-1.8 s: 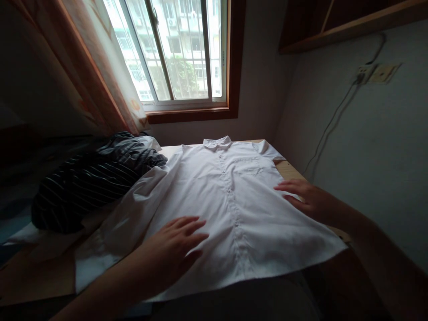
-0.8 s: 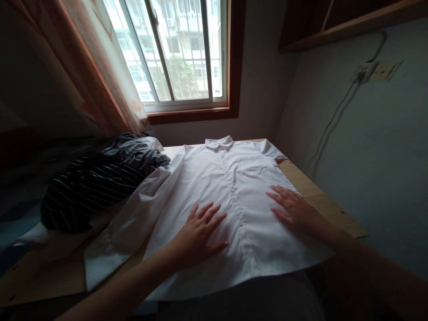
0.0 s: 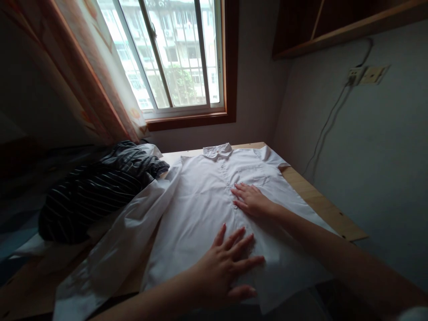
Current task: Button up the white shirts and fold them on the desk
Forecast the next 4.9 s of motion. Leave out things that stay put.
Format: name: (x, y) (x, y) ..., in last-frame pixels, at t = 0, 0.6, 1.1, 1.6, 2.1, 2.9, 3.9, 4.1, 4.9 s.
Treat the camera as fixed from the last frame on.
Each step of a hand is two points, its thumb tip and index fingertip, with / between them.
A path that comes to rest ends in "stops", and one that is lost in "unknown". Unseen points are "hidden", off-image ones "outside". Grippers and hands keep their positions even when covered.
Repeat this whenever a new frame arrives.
white button-up shirt: (235, 214) (235, 212) (236, 212) (238, 216) (238, 215) (238, 224) (237, 220) stops
left hand: (254, 303)/(265, 261) (238, 220)/(243, 208) (211, 197)/(208, 186) (205, 220)/(198, 206) (216, 188)/(209, 180) (197, 196)/(194, 186) (205, 177)/(198, 172) (205, 177)/(200, 171) (206, 171)/(202, 165)
right hand: (234, 202)/(231, 191) (253, 182)/(254, 174) (255, 185)/(255, 176) (252, 193)/(250, 184) (242, 183)/(245, 175) (263, 188)/(263, 180) (249, 169)/(252, 164) (244, 168)/(246, 164) (240, 165)/(237, 164)

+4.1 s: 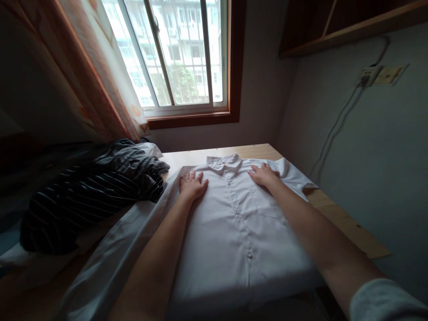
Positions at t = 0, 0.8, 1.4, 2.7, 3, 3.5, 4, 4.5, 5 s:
left hand: (208, 179)/(202, 173) (209, 172)/(204, 166) (210, 172)/(210, 170) (218, 167)/(217, 167) (217, 165)/(216, 164) (213, 164)/(212, 163) (208, 160)/(208, 160) (207, 156)/(209, 156) (208, 157)/(207, 152)
right hand: (249, 171)/(251, 166) (244, 167)/(242, 166) (234, 174)/(229, 176) (230, 162)/(230, 167) (228, 164)/(227, 163) (229, 164)/(227, 163) (233, 158)/(232, 157) (236, 156)/(234, 151) (235, 155)/(236, 157)

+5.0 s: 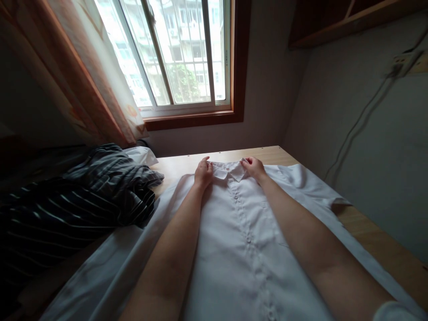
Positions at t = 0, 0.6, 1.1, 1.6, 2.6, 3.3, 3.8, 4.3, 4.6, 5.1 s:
white button-up shirt: (249, 240) (249, 240) (249, 239) (249, 240) (250, 235) (248, 232) (256, 238) (262, 243) (264, 250) (269, 259)
left hand: (210, 163)/(209, 157) (212, 163)/(210, 157) (225, 170)/(221, 161) (227, 173)/(221, 167) (230, 184)/(225, 176) (222, 181)/(219, 170) (222, 199)/(214, 187) (216, 197)/(220, 194) (173, 244)/(172, 232) unknown
right hand: (241, 161)/(243, 163) (246, 157)/(246, 158) (248, 160)/(244, 156) (230, 171)/(235, 164) (230, 168)/(234, 162) (238, 193)/(240, 182) unknown

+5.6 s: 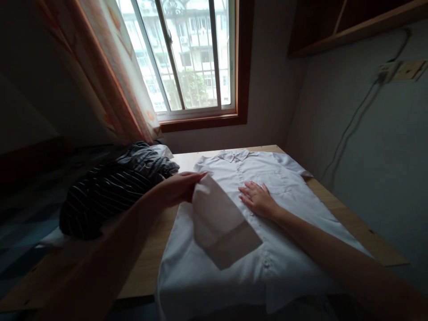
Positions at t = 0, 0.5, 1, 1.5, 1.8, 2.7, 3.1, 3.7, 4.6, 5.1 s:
left hand: (216, 173)/(217, 188) (210, 189)/(213, 187) (199, 188)/(195, 179) (204, 186)/(199, 177) (199, 193)/(193, 179) (187, 183)/(190, 176) (186, 187)/(192, 180) (197, 191)/(204, 182) (197, 192)/(204, 183) (208, 189)/(214, 184)
right hand: (242, 195)/(239, 190) (248, 191)/(253, 206) (248, 201)/(252, 204) (273, 170)/(273, 173) (272, 184)/(281, 190) (280, 189)/(279, 185) (286, 194)/(297, 197) unknown

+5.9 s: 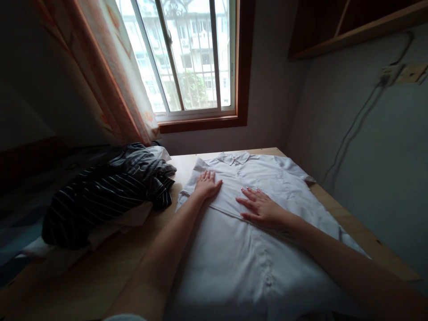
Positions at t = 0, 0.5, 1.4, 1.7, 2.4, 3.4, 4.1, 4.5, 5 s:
left hand: (221, 181)/(214, 173) (214, 172)/(208, 167) (205, 165)/(200, 157) (202, 165)/(202, 158) (204, 182)/(198, 174) unknown

